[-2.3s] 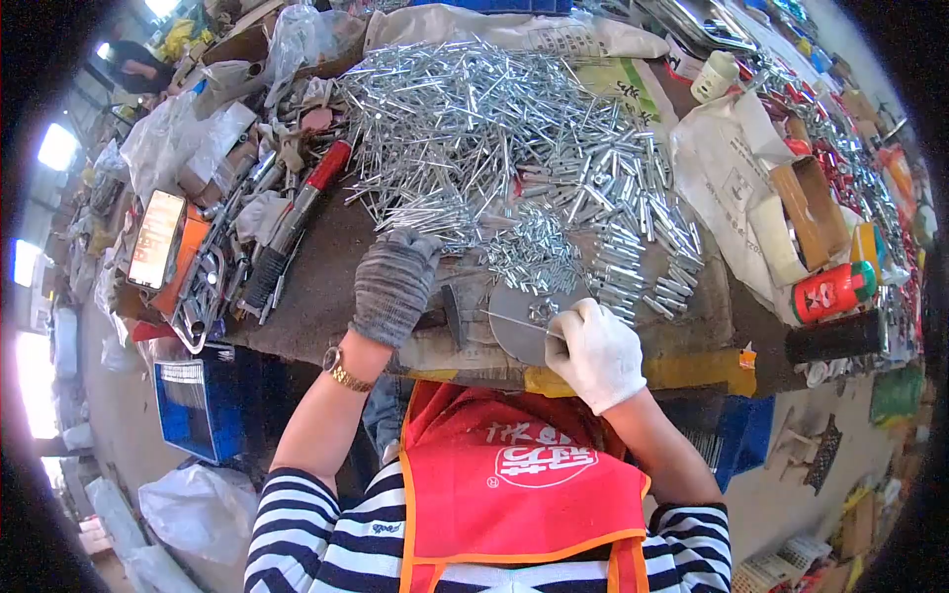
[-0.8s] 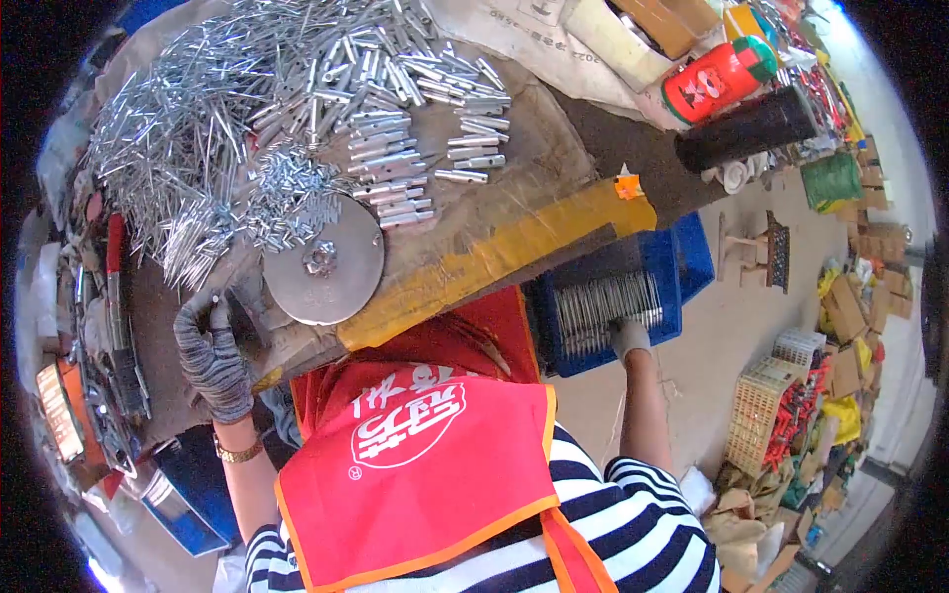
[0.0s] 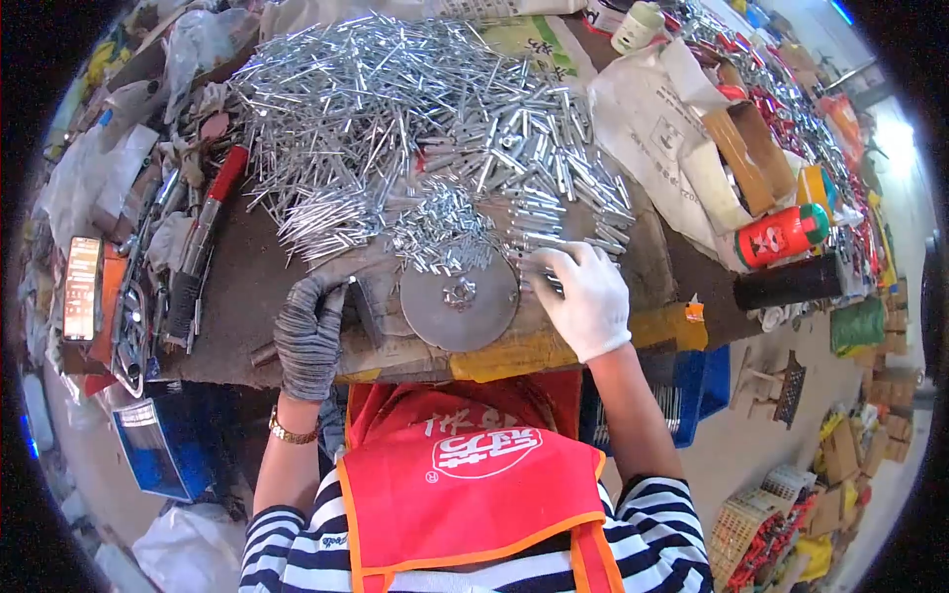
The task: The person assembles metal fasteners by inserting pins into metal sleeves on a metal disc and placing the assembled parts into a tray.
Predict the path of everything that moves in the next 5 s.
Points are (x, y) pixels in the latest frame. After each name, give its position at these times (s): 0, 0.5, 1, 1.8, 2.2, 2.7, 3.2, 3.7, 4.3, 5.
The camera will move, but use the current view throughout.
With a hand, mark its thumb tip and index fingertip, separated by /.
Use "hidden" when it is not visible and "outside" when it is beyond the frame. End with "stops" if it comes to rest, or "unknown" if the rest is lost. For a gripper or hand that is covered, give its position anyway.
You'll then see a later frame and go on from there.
small hammer with dark handle: (347, 317) (347, 317) (347, 317) (347, 317) (347, 317) (347, 317) (347, 317) (347, 317) (347, 317) (366, 307)
metal sleeve: (540, 268) (497, 306) (474, 327) (477, 327) (478, 327) (477, 327) (484, 330) (481, 330) (471, 327) (468, 326)
thin metal pin: (350, 280) (419, 310) (448, 325) (445, 324) (442, 324) (452, 325) (461, 326) (459, 330) (447, 323) (419, 322)
left hand: (336, 291)/(333, 279) (395, 322)/(402, 304) (419, 340)/(433, 320) (437, 309)/(438, 294) (440, 276)/(440, 264) (450, 330)/(458, 310) (459, 328)/(456, 315) (459, 336)/(460, 313) (429, 360)/(432, 309) (346, 344)/(350, 309)
right hand: (537, 278)/(542, 262) (507, 318)/(514, 304) (488, 340)/(481, 322) (480, 339)/(483, 321) (480, 337)/(485, 322) (478, 339)/(484, 323) (479, 342)/(484, 326) (479, 342)/(485, 324) (480, 341)/(473, 323) (478, 335)/(468, 316)

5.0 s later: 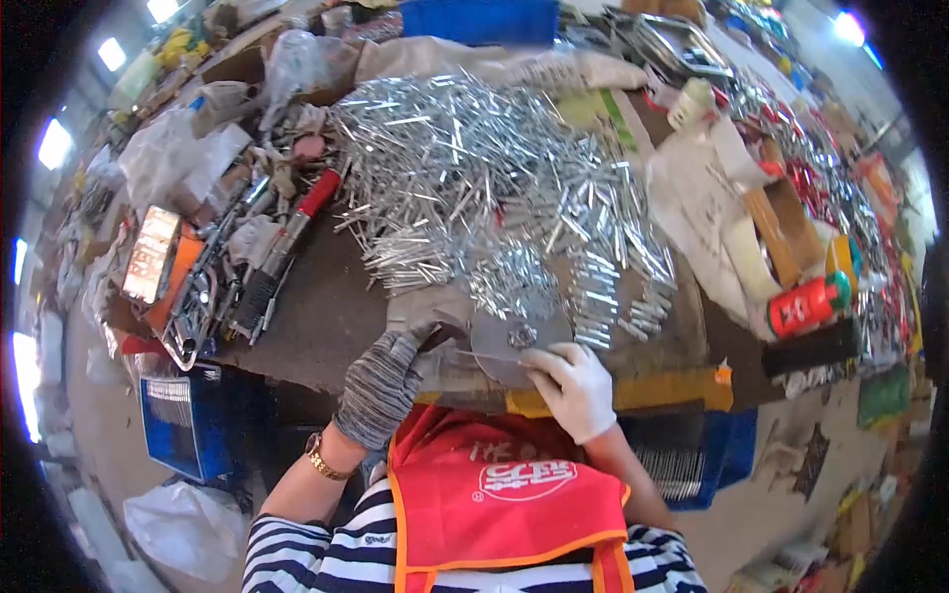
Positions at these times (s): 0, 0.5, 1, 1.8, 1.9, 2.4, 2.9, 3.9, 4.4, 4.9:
small hammer with dark handle: (439, 337) (519, 357) (519, 352) (421, 342) (415, 336) (398, 347) stops
thin metal pin: (486, 356) hidden hidden (496, 355) (487, 351) (505, 346) hidden hidden hidden hidden
left hand: (420, 364)/(431, 333) (478, 386)/(512, 350) (469, 383)/(510, 344) (412, 364)/(429, 331) (412, 354)/(421, 325) (380, 414)/(377, 385) (367, 446)/(368, 424) (376, 440)/(370, 418) (373, 435)/(371, 413) (370, 430)/(370, 415)
right hand: (535, 374)/(530, 356) (533, 373)/(537, 343) (534, 373)/(540, 345) (531, 372)/(526, 361) (533, 372)/(527, 360) (534, 366)/(538, 354) (543, 359)/(550, 340) unknown

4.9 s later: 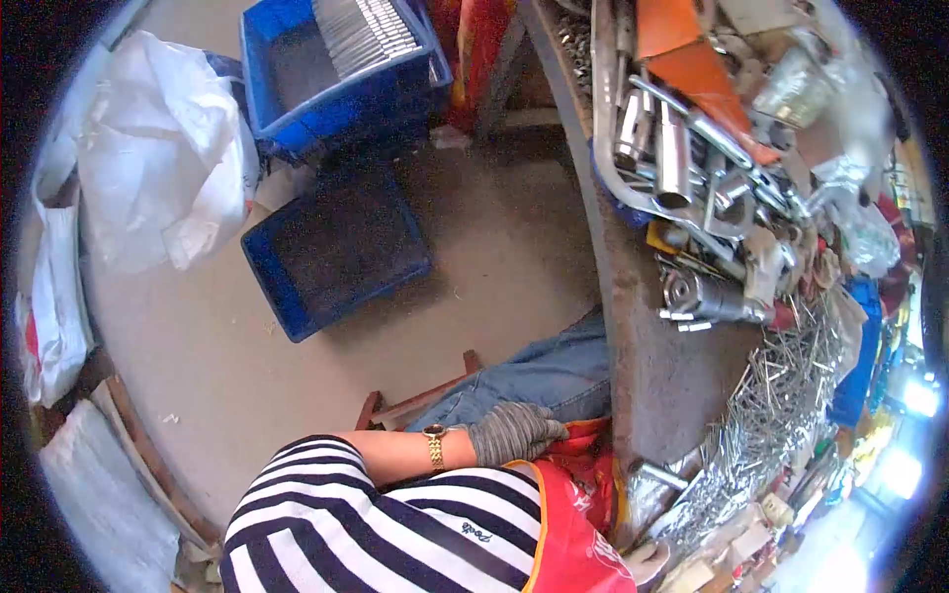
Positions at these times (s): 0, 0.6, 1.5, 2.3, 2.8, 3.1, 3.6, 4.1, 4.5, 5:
thin metal pin: hidden hidden hidden hidden hidden hidden hidden (712, 515) (663, 546) (655, 538)
left hand: (550, 444)/(565, 435) (551, 487)/(570, 481) (610, 566)/(614, 576) (608, 573)/(626, 578) (690, 517)/(702, 518) (708, 477)/(717, 470) (712, 467)/(720, 461) (707, 510)/(719, 513) (660, 539)/(668, 539) (652, 537)/(658, 532)
right hand: (652, 548)/(661, 545) (639, 549)/(649, 548) (510, 571)/(506, 571) outside (657, 563)/(664, 564) (660, 564)/(669, 564) (648, 564)/(662, 565) (649, 553)/(662, 554) (645, 553)/(655, 551) (643, 553)/(654, 552)

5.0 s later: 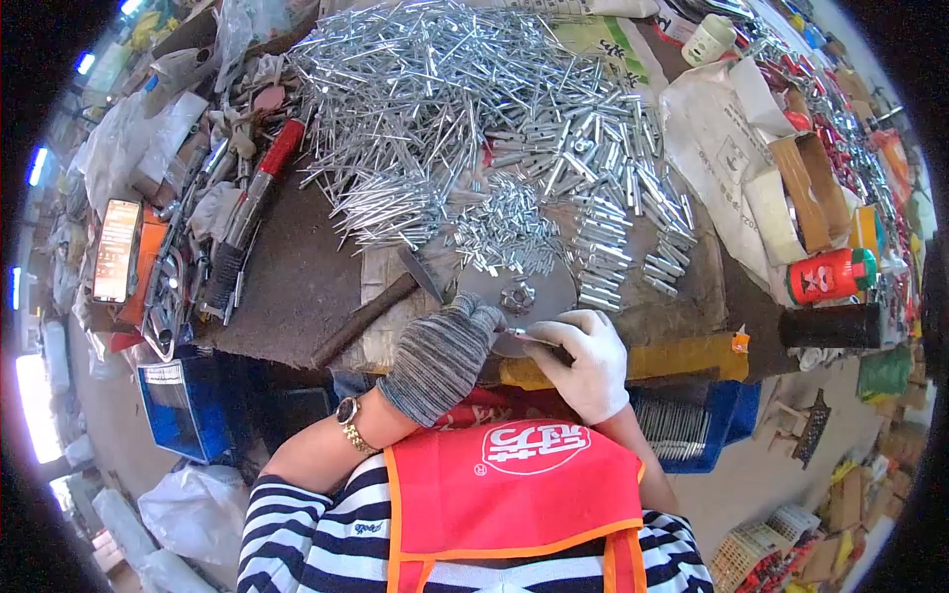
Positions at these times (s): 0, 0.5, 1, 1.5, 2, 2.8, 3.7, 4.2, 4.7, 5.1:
small hammer with dark handle: (378, 305) (378, 305) (378, 305) (378, 305) (378, 305) (378, 305) (378, 305) (390, 297) (505, 335) (503, 344)
thin metal pin: (501, 329) (507, 333) (507, 333) (487, 329) (495, 330) (522, 335) (522, 337) (480, 328) (471, 326) (464, 325)
left hand: (485, 338)/(493, 322) (485, 343)/(497, 322) (503, 322)/(509, 307) (471, 274)/(472, 261) (485, 284)/(485, 266) (510, 335)/(515, 324) (508, 343)/(514, 329) (384, 314)/(371, 282) (443, 372)/(474, 321) (445, 390)/(489, 341)

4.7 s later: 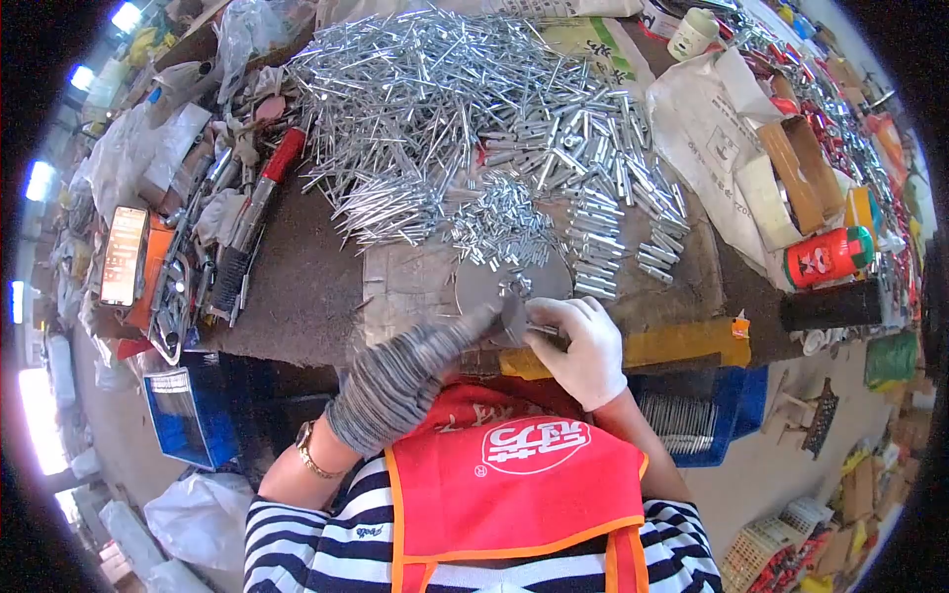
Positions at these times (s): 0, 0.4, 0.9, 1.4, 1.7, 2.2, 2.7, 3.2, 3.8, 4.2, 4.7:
small hammer with dark handle: (501, 320) (501, 329) (367, 316) stops
metal sleeve: (543, 329) (545, 328) (519, 321) (613, 328) (728, 416) (683, 436) hidden hidden hidden hidden hidden
thin metal pin: (469, 317) (462, 315) (472, 317) (573, 299) (740, 388) (688, 414) hidden hidden hidden hidden hidden
metal sleeve: hidden hidden hidden hidden (653, 271) (653, 271) (653, 271) (654, 271) (623, 308) (535, 327) (531, 329)
thin metal pin: hidden hidden hidden hidden (362, 260) (392, 281) (383, 290) (414, 293) (472, 310) (498, 315) (500, 320)
left hand: (442, 358)/(470, 306) (444, 375)/(485, 324) (381, 298)/(399, 271) (415, 252)/(420, 234) (369, 267)/(362, 250) (390, 286)/(385, 271) (383, 292)/(376, 278) (410, 298)/(409, 286) (449, 321)/(462, 304) (473, 327)/(480, 311) (471, 330)/(481, 314)
right hand: (530, 335)/(532, 309) (530, 334)/(531, 311) (523, 333)/(523, 326) (616, 341)/(625, 327) (723, 416)/(729, 412) (671, 437)/(677, 439) (709, 418)/(712, 415) (660, 287)/(667, 274) (617, 315)/(628, 301) (536, 337)/(535, 319) (531, 339)/(533, 320)

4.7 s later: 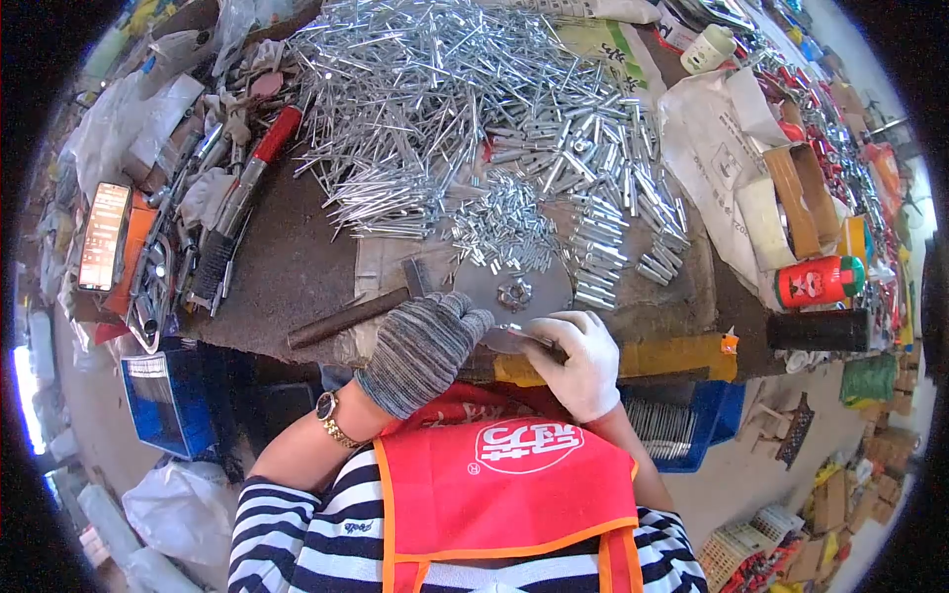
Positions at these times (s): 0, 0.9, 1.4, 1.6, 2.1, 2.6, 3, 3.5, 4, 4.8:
small hammer with dark handle: (360, 313) (360, 313) (360, 313) (360, 313) (360, 313) (360, 313) (360, 313) (360, 313) (447, 321) (475, 330)
thin metal pin: (498, 326) (495, 327) (496, 327) (496, 326) (514, 333) (511, 334) (494, 327) (478, 325) (495, 321) (457, 304)
left hand: (468, 335)/(479, 318) (490, 310)/(491, 290) (498, 281)/(491, 266) (495, 292)/(489, 277) (508, 340)/(508, 324) (502, 342)/(507, 325) (491, 355)/(510, 333) (443, 334)/(460, 293) (419, 350)/(439, 308) (442, 365)/(487, 319)

